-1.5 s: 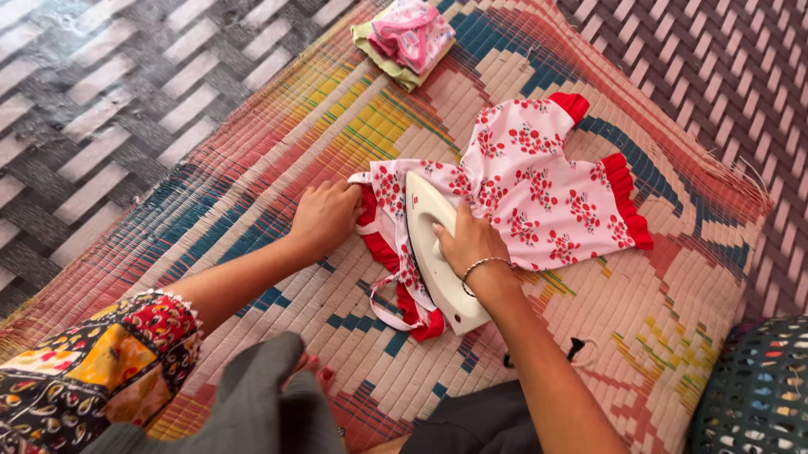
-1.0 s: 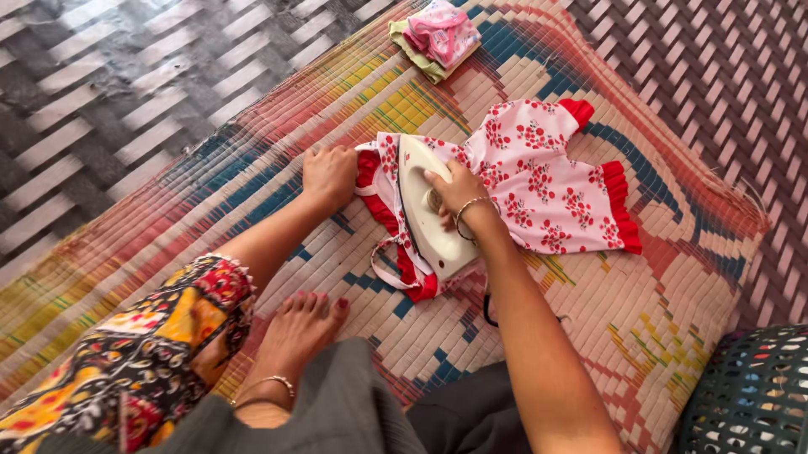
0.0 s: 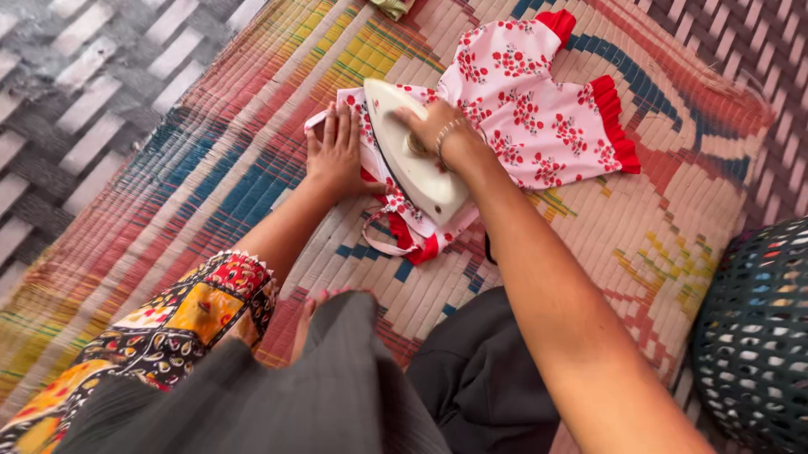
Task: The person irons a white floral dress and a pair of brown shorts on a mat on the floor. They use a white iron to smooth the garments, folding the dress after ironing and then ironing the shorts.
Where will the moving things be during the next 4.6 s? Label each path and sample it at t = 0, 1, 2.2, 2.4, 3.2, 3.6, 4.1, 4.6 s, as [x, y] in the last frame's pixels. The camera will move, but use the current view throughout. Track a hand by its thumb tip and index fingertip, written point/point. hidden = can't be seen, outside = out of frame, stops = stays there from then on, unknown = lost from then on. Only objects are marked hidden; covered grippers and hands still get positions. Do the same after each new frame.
white clothes iron: [413, 151] [468, 202] [690, 345] [688, 342] [685, 340] stops
white floral dress with red trim: [480, 126] [477, 147] [510, 140] [495, 139] [596, 186] [606, 196] [609, 197] [603, 189]
left hand: [391, 194]/[351, 109] [379, 185]/[360, 128] [594, 158]/[572, 94] [578, 157]/[566, 107] [617, 243]/[656, 206] [480, 263]/[498, 228] [519, 270]/[522, 243] [532, 262]/[538, 239]
right hand: [392, 112]/[421, 139] [454, 153]/[484, 177] [719, 314]/[718, 344] [715, 309]/[718, 341] [711, 303]/[722, 334] [705, 302]/[714, 335] stops

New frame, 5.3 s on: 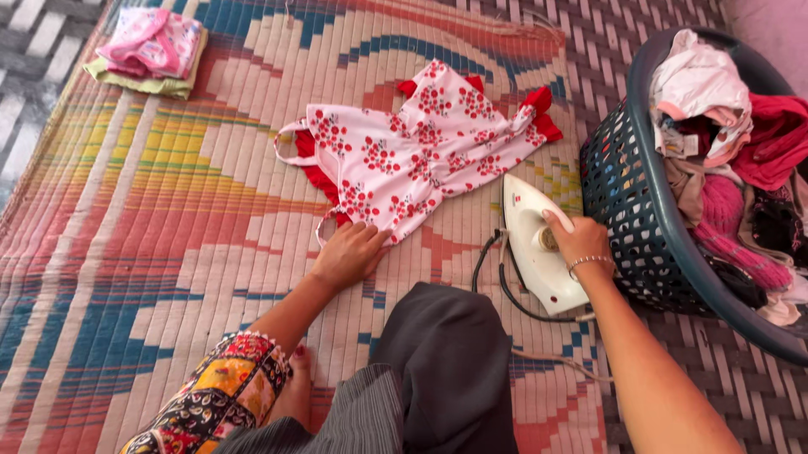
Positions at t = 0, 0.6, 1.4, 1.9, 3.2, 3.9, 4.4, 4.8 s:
white floral dress with red trim: [414, 151] [418, 151] [417, 142] [415, 159] [405, 182] outside [417, 124] [407, 135]
left hand: [388, 253]/[388, 234] [394, 237]/[377, 225] [422, 240]/[419, 222] [285, 382]/[280, 354] [294, 388]/[283, 356] [280, 297]/[277, 277] [307, 148]/[318, 141] [299, 165]/[307, 155]
right hand: [544, 213]/[560, 231] [539, 209]/[557, 228] [467, 226]/[468, 218] [383, 262]/[391, 238] [440, 242]/[437, 240] outside [474, 207]/[468, 194] [446, 236]/[445, 236]

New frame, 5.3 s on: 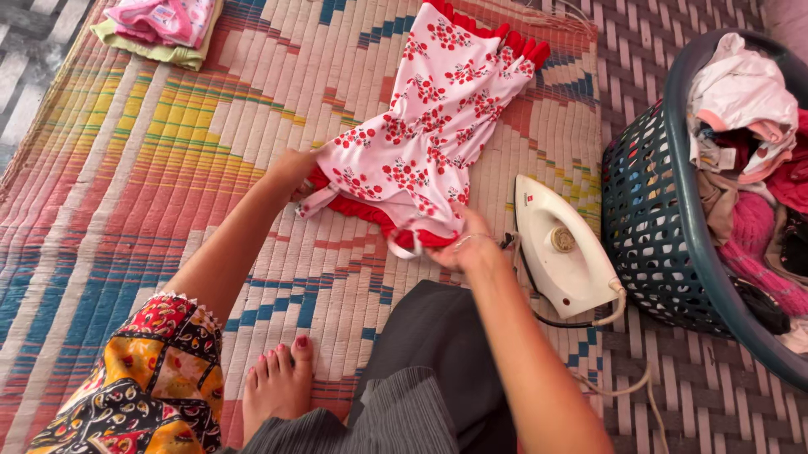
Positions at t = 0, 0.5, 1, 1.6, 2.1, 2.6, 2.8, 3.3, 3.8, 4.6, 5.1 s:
white clothes iron: [562, 246] [562, 246] [554, 259] [565, 263] [562, 261] [566, 259] stops
left hand: [328, 152]/[321, 173] [317, 182]/[306, 155] [421, 263]/[427, 247] [409, 258]/[397, 214] [429, 239]/[425, 186] [432, 238]/[435, 192] [434, 248]/[437, 206] [429, 257]/[452, 233] [421, 236]/[444, 217] [409, 221]/[421, 194] [430, 260]/[454, 246]
right hand: [449, 208]/[434, 215] [484, 242]/[489, 235] [570, 254]/[586, 250] [563, 240]/[587, 253] [558, 238]/[582, 248] stops

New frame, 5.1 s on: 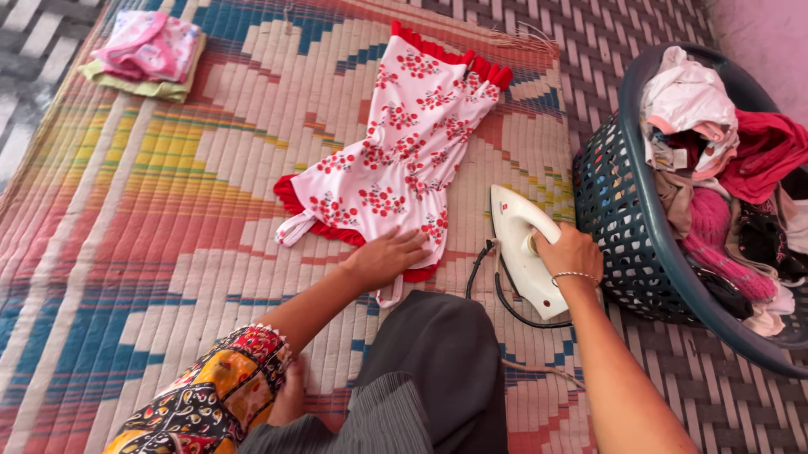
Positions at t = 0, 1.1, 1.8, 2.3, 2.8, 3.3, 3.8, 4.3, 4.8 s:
white clothes iron: [529, 250] [379, 222] [347, 205] [376, 222] [375, 212] [345, 198] [410, 222] [348, 203] [390, 229]
white floral dress with red trim: [400, 154] [393, 152] [394, 140] [390, 151] [389, 148] [386, 141] [390, 151] [389, 142] [394, 151]
left hand: [407, 265]/[430, 250] [268, 188]/[265, 183] [278, 191]/[271, 192] [282, 200]/[274, 202] [283, 201]/[275, 202] [277, 200]/[272, 201] [281, 199]/[275, 200] [283, 196]/[277, 199] [277, 200]/[271, 200]
right hand: [533, 234]/[552, 237] [366, 191]/[398, 202] [321, 175]/[361, 179] [355, 189]/[396, 192] [354, 178]/[395, 184] [322, 163]/[366, 166] [390, 193]/[426, 203] [314, 182]/[364, 174] [365, 205]/[409, 209]

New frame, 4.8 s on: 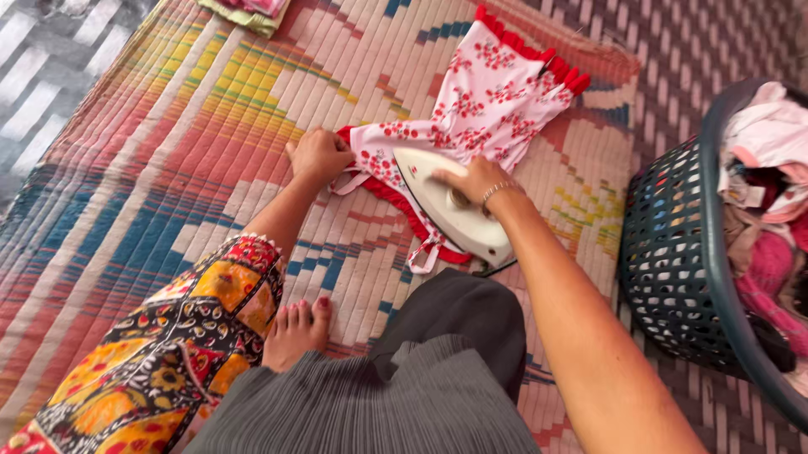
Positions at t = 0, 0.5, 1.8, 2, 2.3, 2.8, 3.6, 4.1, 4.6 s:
white clothes iron: [452, 206] [433, 191] [435, 183] [423, 173] [423, 175] [448, 201] [407, 168] [449, 202] [428, 178]
white floral dress with red trim: [467, 136] [452, 128] [441, 120] [443, 121] [448, 126] [452, 134] [452, 128] [466, 143] [468, 128]
right hand: [437, 177]/[472, 192] [417, 159]/[455, 177] [418, 143]/[453, 170] [405, 131]/[438, 154] [407, 135]/[445, 148] [434, 171]/[468, 188] [388, 135]/[426, 146] [434, 170]/[472, 180] [413, 145]/[447, 159]

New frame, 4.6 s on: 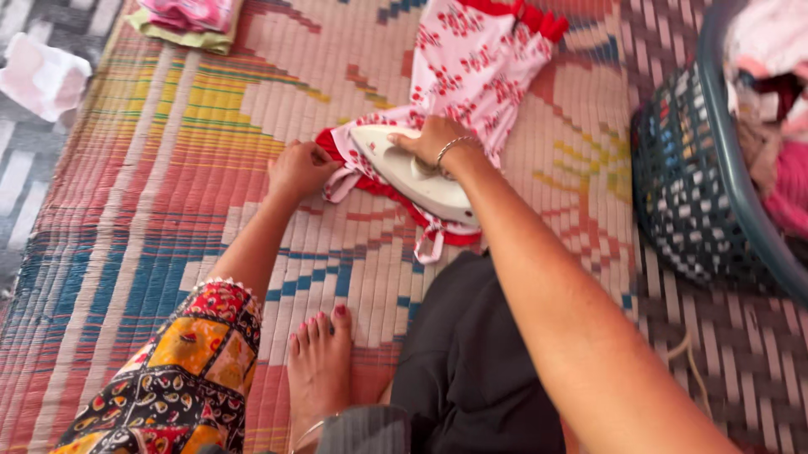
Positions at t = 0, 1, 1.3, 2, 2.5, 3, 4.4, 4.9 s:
white clothes iron: [414, 174] [470, 200] [431, 176] [436, 199] [512, 221] [586, 188] [648, 222] [618, 226]
white floral dress with red trim: [444, 116] [446, 124] [444, 115] [453, 126] [513, 192] [513, 192] [435, 170] [481, 132]
left hand: [338, 169]/[325, 165] [348, 175]/[332, 166] [347, 175]/[335, 166] [354, 175]/[335, 159] [379, 256]/[370, 215] [406, 284]/[403, 260] [424, 277]/[426, 260] [477, 242]/[480, 233]
right hand: [391, 142]/[431, 149] [447, 161]/[486, 174] [408, 140]/[448, 146] [410, 171]/[449, 176] [495, 199]/[524, 209] [599, 186]/[617, 192] [659, 203]/[672, 210] [630, 211]/[656, 204]

